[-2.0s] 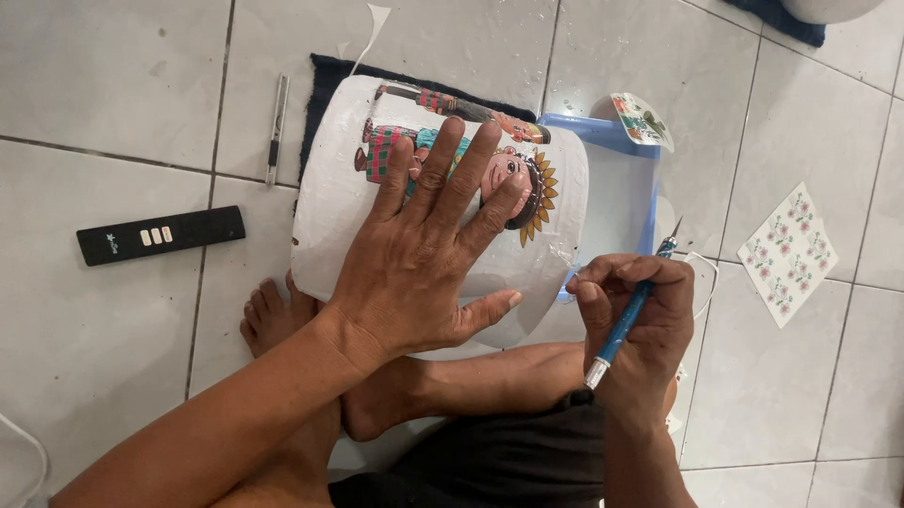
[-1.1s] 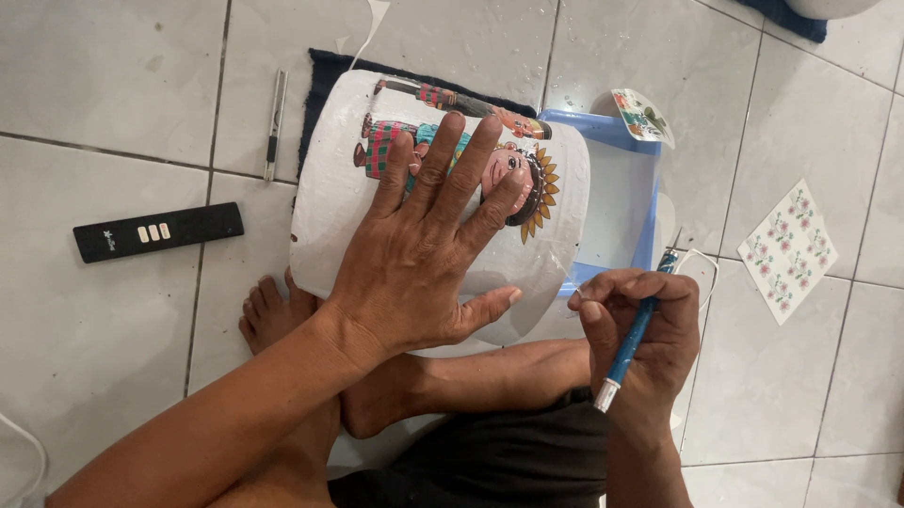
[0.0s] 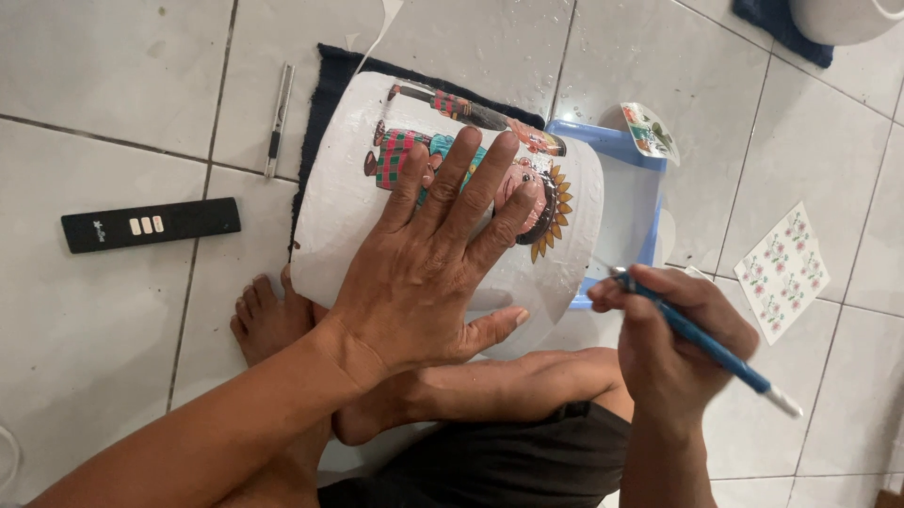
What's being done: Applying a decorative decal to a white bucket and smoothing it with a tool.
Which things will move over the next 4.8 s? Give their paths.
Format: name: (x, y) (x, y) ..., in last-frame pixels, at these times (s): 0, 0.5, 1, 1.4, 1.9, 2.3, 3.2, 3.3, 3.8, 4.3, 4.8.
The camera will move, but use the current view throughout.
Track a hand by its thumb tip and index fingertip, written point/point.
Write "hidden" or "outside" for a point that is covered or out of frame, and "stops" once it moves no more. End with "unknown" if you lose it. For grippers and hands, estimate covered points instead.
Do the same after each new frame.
blue craft knife: (699, 337) (682, 315) (681, 317) (683, 319) (681, 323) (683, 327) (677, 334) (675, 333) (675, 324) stops
right hand: (626, 297)/(643, 273) (594, 275)/(613, 269) (593, 273)/(612, 270) (594, 274)/(611, 272) (593, 279)/(611, 272) (591, 282)/(614, 272) (590, 289)/(606, 281) (588, 288)/(605, 278) (582, 286)/(602, 272) (589, 283)/(609, 274) (590, 285)/(606, 277)

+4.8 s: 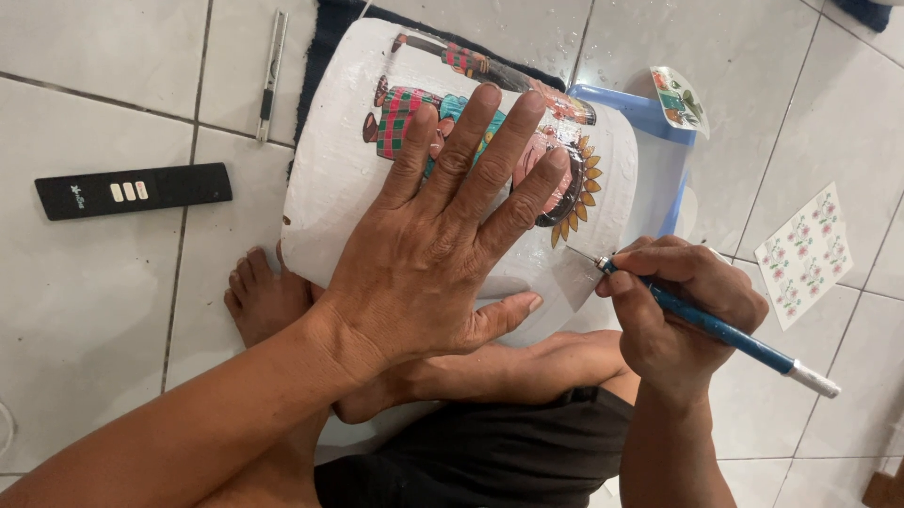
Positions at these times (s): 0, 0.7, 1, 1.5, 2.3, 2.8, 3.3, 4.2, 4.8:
white bucket with cartoon couple decal: (458, 181) (458, 180) (457, 184) (450, 183) (459, 200) (479, 219) (472, 206) (459, 155) (460, 163)
blue craft knife: (709, 322) (709, 336) (705, 343) (635, 373) (628, 342) (606, 404) (677, 355) (619, 335) (635, 286)
left hand: (541, 293)/(560, 145) (540, 293)/(559, 142) (536, 290)/(561, 142) (554, 274)/(582, 211) (531, 249)/(536, 244) (513, 294)/(524, 288) (540, 326)/(564, 252) (518, 321)/(537, 243) (564, 287)/(554, 141)
right hand: (611, 275)/(630, 267) (611, 284)/(630, 279) (612, 291)/(632, 283) (617, 298)/(620, 277) (582, 278)/(620, 259) (596, 337)/(634, 338) (617, 275)/(628, 266) (576, 255)/(595, 256) (626, 210)/(648, 202)

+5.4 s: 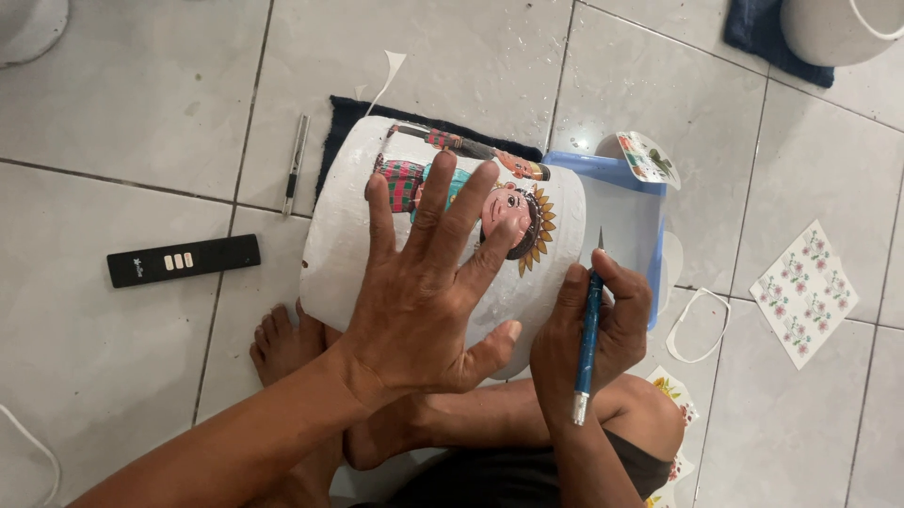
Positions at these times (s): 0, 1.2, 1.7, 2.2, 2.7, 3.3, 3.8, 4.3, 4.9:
blue craft knife: (589, 332) (581, 337) (583, 340) (583, 341) (583, 345) (624, 396) (577, 394) (565, 384) (552, 388)
left hand: (518, 323)/(519, 212) (514, 293)/(521, 192) (512, 306)/(511, 201) (542, 309)/(562, 201) (534, 242)/(528, 173) (518, 310)/(511, 197) (505, 309)/(501, 183) stops
right hand: (580, 270)/(597, 263) (572, 277)/(588, 270) (575, 278)/(590, 272) (575, 282)/(588, 276) (576, 284)/(591, 278) (617, 331)/(636, 302) (545, 321)/(560, 320) (542, 314)/(544, 327) (527, 316)/(538, 317)

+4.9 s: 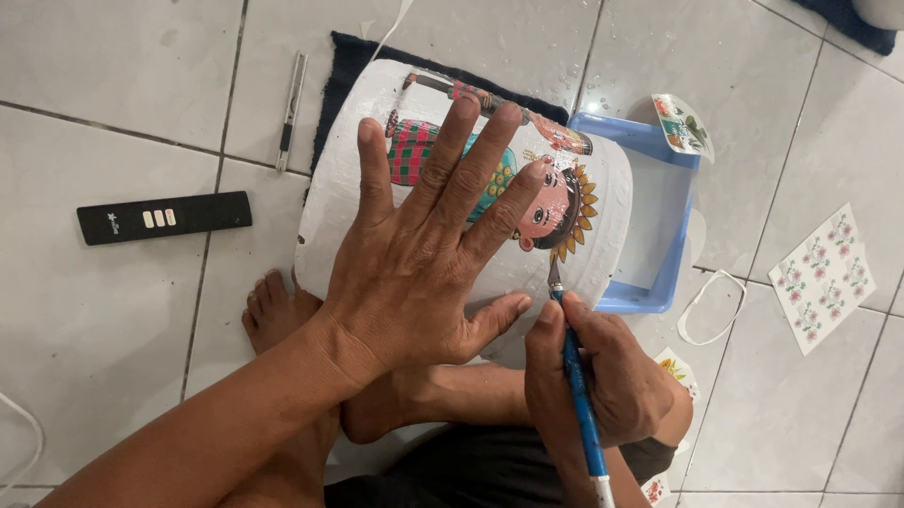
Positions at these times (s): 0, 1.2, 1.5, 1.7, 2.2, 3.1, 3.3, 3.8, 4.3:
blue craft knife: (579, 388) (566, 386) (558, 382) (557, 379) (556, 381) (570, 387) (575, 390) (585, 394) (607, 403)
left hand: (530, 299)/(541, 155) (538, 292)/(552, 162) (548, 289)/(584, 206) (543, 295)/(570, 206) (542, 295)/(568, 206) (528, 290)/(569, 206) stops
right hand: (555, 306)/(568, 308) (547, 295)/(560, 297) (544, 293)/(556, 296) (543, 295)/(555, 292) (540, 298)/(555, 293) (544, 307)/(562, 299) (546, 310)/(564, 299) (551, 316)/(569, 302) (556, 327)/(567, 317)

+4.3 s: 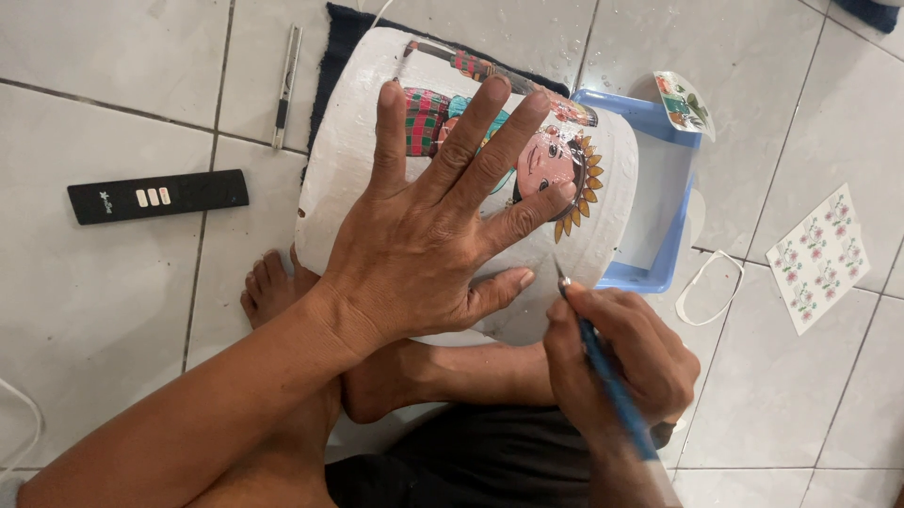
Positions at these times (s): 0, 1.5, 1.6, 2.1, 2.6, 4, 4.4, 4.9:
blue craft knife: (610, 381) (601, 325) (602, 324) (606, 326) (627, 368) (633, 353) (637, 354) (652, 351)
left hand: (533, 268)/(573, 179) (555, 312)/(561, 190) (552, 320)/(560, 212) (533, 291)/(537, 264) (536, 293)/(549, 249) (532, 308)/(544, 265) (525, 303)/(544, 263) (523, 301)/(543, 261)
right hand: (559, 306)/(571, 296) (607, 279)/(621, 250) (609, 280)/(620, 252) (613, 280)/(627, 251) (646, 315)/(662, 270) (563, 286)/(581, 274) (567, 289)/(582, 277) (574, 292)/(586, 279)

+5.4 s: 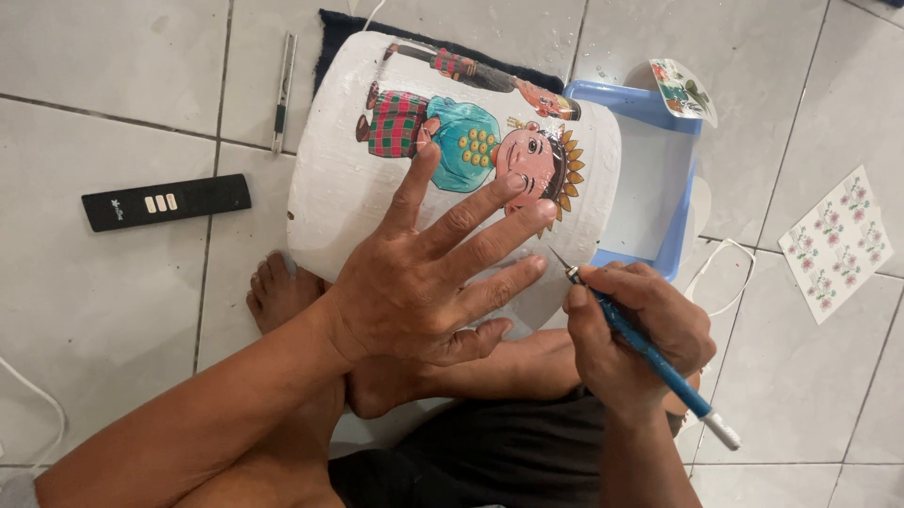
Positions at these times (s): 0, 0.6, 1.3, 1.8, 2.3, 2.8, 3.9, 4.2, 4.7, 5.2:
white bucket with cartoon couple decal: (453, 182) (454, 182) (460, 191) (465, 174) (460, 158) (464, 195) (453, 209) (451, 205) (467, 210) (470, 214)
blue craft knife: (646, 353) (628, 352) (586, 353) (622, 293) (649, 219) (673, 154) (585, 282) (584, 277) (653, 332) (623, 298)
left hand: (517, 312)/(543, 266) (512, 307)/(544, 256) (448, 218)/(430, 92) (347, 9)/(387, 7) (272, 40)/(326, 37) (202, 187)/(276, 158) (286, 182)/(360, 210) outside (531, 110)/(520, 85) (520, 116)/(515, 87)
right hand: (570, 289)/(590, 278) (560, 289)/(577, 275) (592, 299)/(597, 265) (610, 221)/(599, 203) (631, 159)/(618, 144) (653, 99)/(635, 83) (589, 239)/(569, 223) (588, 238)/(574, 222) (632, 276)/(625, 240) (558, 234)/(574, 225)

